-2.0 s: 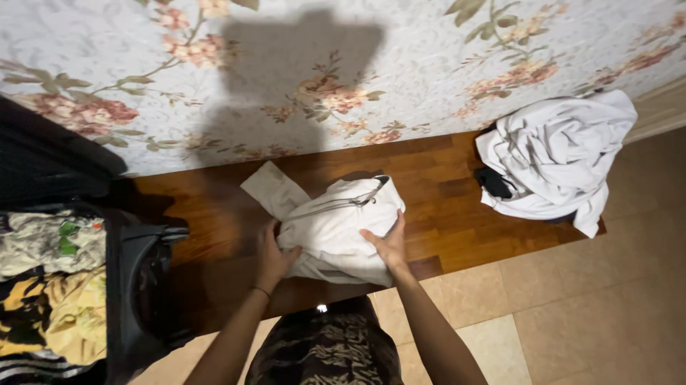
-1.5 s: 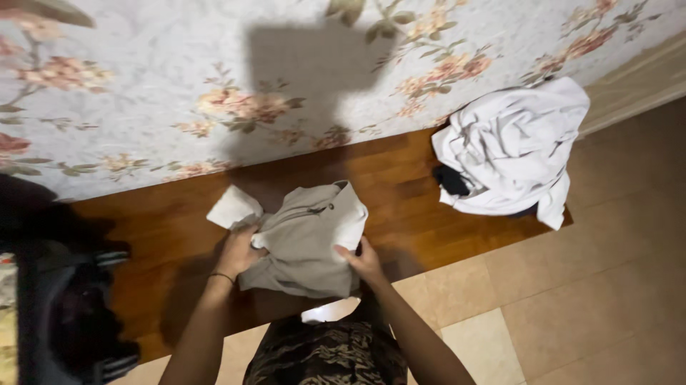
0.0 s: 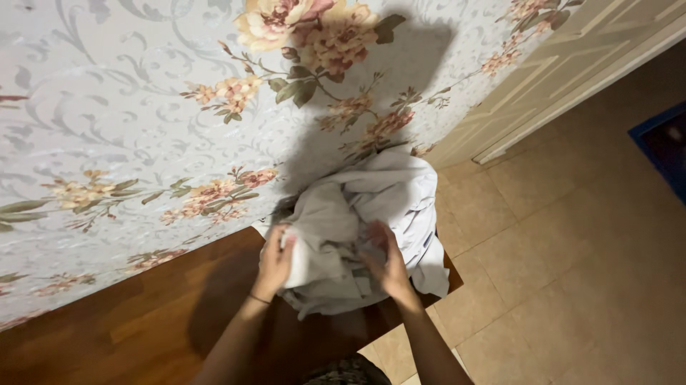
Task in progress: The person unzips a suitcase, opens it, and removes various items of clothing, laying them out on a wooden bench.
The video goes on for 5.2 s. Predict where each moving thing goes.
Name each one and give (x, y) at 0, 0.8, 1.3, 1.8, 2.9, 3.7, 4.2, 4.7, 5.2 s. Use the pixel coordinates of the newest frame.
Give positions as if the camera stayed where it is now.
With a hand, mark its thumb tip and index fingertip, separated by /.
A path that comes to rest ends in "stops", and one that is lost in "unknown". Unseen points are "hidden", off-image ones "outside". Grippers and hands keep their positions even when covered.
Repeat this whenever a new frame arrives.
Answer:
light grey zippered garment: (325, 248) (370, 306) (399, 295) (456, 169) (342, 209) (347, 217) (346, 219) (352, 205) (332, 214)
left hand: (294, 237)/(294, 230) (369, 287)/(372, 273) (377, 291)/(386, 274) (345, 305)/(351, 302) (313, 285)/(322, 283) (310, 291)/(312, 285) (298, 298)/(297, 294) (311, 208)/(303, 201) (275, 297)/(271, 295)
right hand: (360, 253)/(374, 224) (391, 266)/(389, 243) (437, 257)/(428, 229) unknown

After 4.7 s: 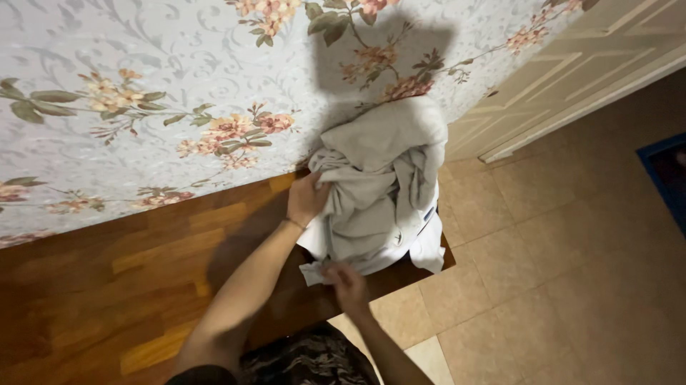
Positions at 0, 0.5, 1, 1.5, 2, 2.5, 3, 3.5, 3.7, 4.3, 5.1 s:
light grey zippered garment: (375, 180) (351, 188) (322, 210) (322, 210) (322, 210) (322, 210) (322, 210) hidden hidden hidden hidden
left hand: (329, 181)/(321, 172) (281, 264)/(277, 262) (175, 322)/(174, 304) (76, 377)/(80, 357) outside outside unknown
right hand: (337, 268)/(331, 268) (320, 259)/(318, 265) (200, 321)/(202, 306) (92, 380)/(84, 363) outside outside outside outside outside outside outside

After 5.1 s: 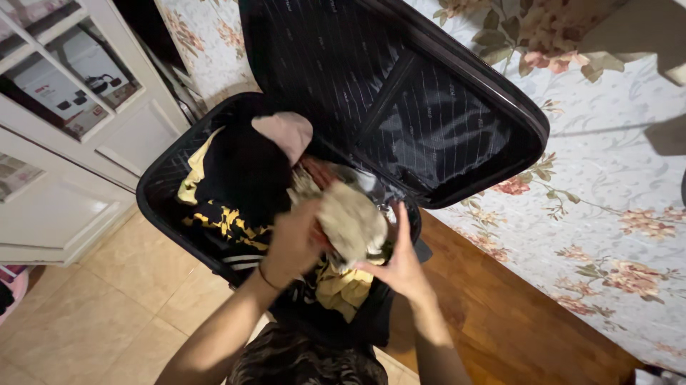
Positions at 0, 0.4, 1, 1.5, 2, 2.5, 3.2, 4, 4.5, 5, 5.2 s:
cream garment with green and red flowers: (348, 219) (392, 217) (332, 223) (346, 250) (366, 246) (348, 248) (337, 256) (347, 252) (338, 234) (364, 241) (348, 243)
left hand: (331, 230)/(332, 196) (316, 221)/(304, 180) (312, 215)/(318, 185) (349, 290)/(369, 276) (339, 276)/(342, 259) (317, 251)/(334, 214) (355, 274)/(362, 237) (349, 251)/(347, 228) (318, 222)/(322, 223) (346, 256)/(339, 241) (323, 241)/(322, 240)
right hand: (363, 256)/(392, 208) (447, 227)/(456, 212) (361, 272)/(361, 245) (361, 218)/(360, 192) (419, 230)/(414, 211) (354, 279)/(349, 251) (347, 286)/(344, 251) (379, 244)/(379, 228) (362, 269)/(357, 254) (370, 260)/(374, 252) (379, 255)/(373, 251)

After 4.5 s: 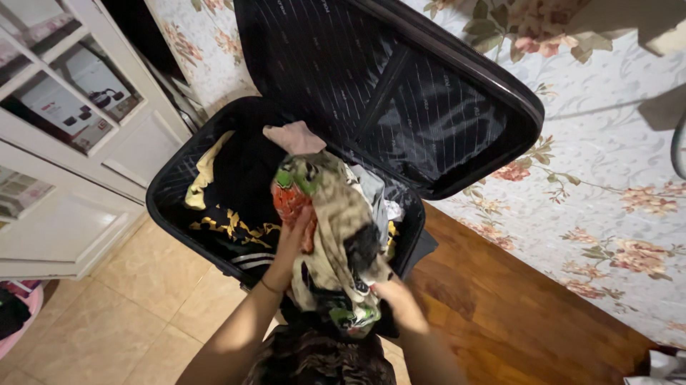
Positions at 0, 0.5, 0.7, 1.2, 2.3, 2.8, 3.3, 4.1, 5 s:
cream garment with green and red flowers: (332, 230) (358, 236) (342, 239) (384, 254) (429, 286) (429, 303) (465, 294) (456, 307) outside
left hand: (313, 219)/(316, 219) (341, 251)/(334, 237) (318, 237)/(318, 236) (350, 274)/(347, 230) (417, 288)/(409, 283) (421, 294)/(415, 284) (432, 289)/(427, 266) (455, 298)/(451, 298) outside
right hand: (359, 264)/(354, 249) (366, 254)/(370, 247) (374, 249)/(369, 246) (419, 254)/(403, 241) (485, 314)/(489, 299) (448, 310)/(461, 307) (477, 321)/(483, 321) (483, 329)/(470, 321) outside

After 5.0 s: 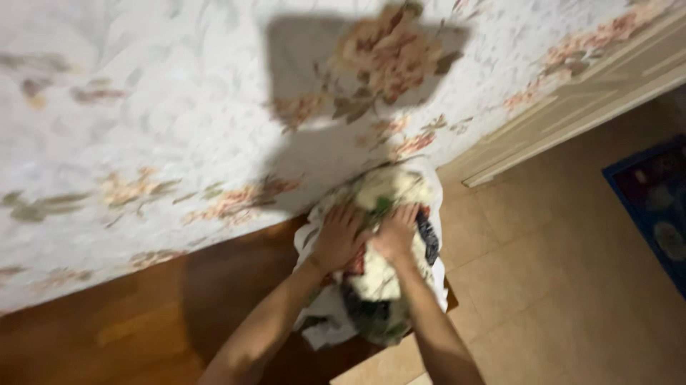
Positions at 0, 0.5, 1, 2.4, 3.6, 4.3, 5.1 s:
cream garment with green and red flowers: (381, 241) (379, 239) (376, 254) (391, 235) (383, 235) (366, 226) (366, 226)
left hand: (367, 231)/(361, 207) (360, 236)/(352, 212) (388, 231)/(383, 201) (373, 298)/(365, 265) (342, 316)/(341, 284) (266, 364)/(259, 337) outside/(133, 372)
right hand: (365, 229)/(391, 204) (376, 216)/(396, 195) (400, 194)/(414, 183) (412, 276)/(424, 258) (384, 256)/(408, 242) (259, 380)/(254, 352) outside/(131, 375)

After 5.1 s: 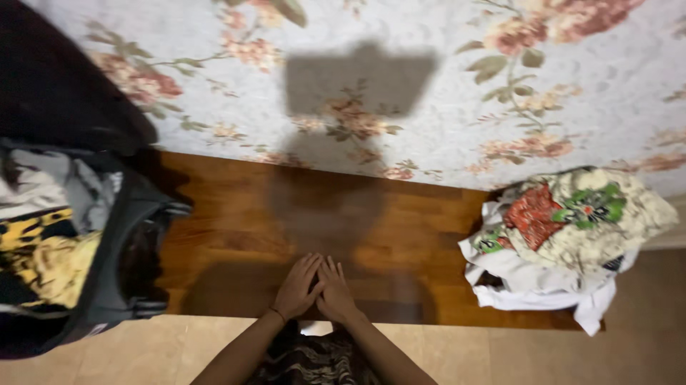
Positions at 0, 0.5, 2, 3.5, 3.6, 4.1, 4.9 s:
yellow and black patterned garment: (30, 246) (30, 246) outside outside outside outside outside
left hand: (324, 282)/(319, 257) (291, 283)/(283, 261) (146, 321)/(145, 308) outside outside (117, 319)/(68, 283) (35, 313)/outside
right hand: (319, 288)/(317, 259) (290, 290)/(283, 265) (139, 335)/(111, 303) (178, 280)/(165, 267) (161, 291)/(152, 266) (128, 274)/(120, 262) (162, 242)/(148, 237)

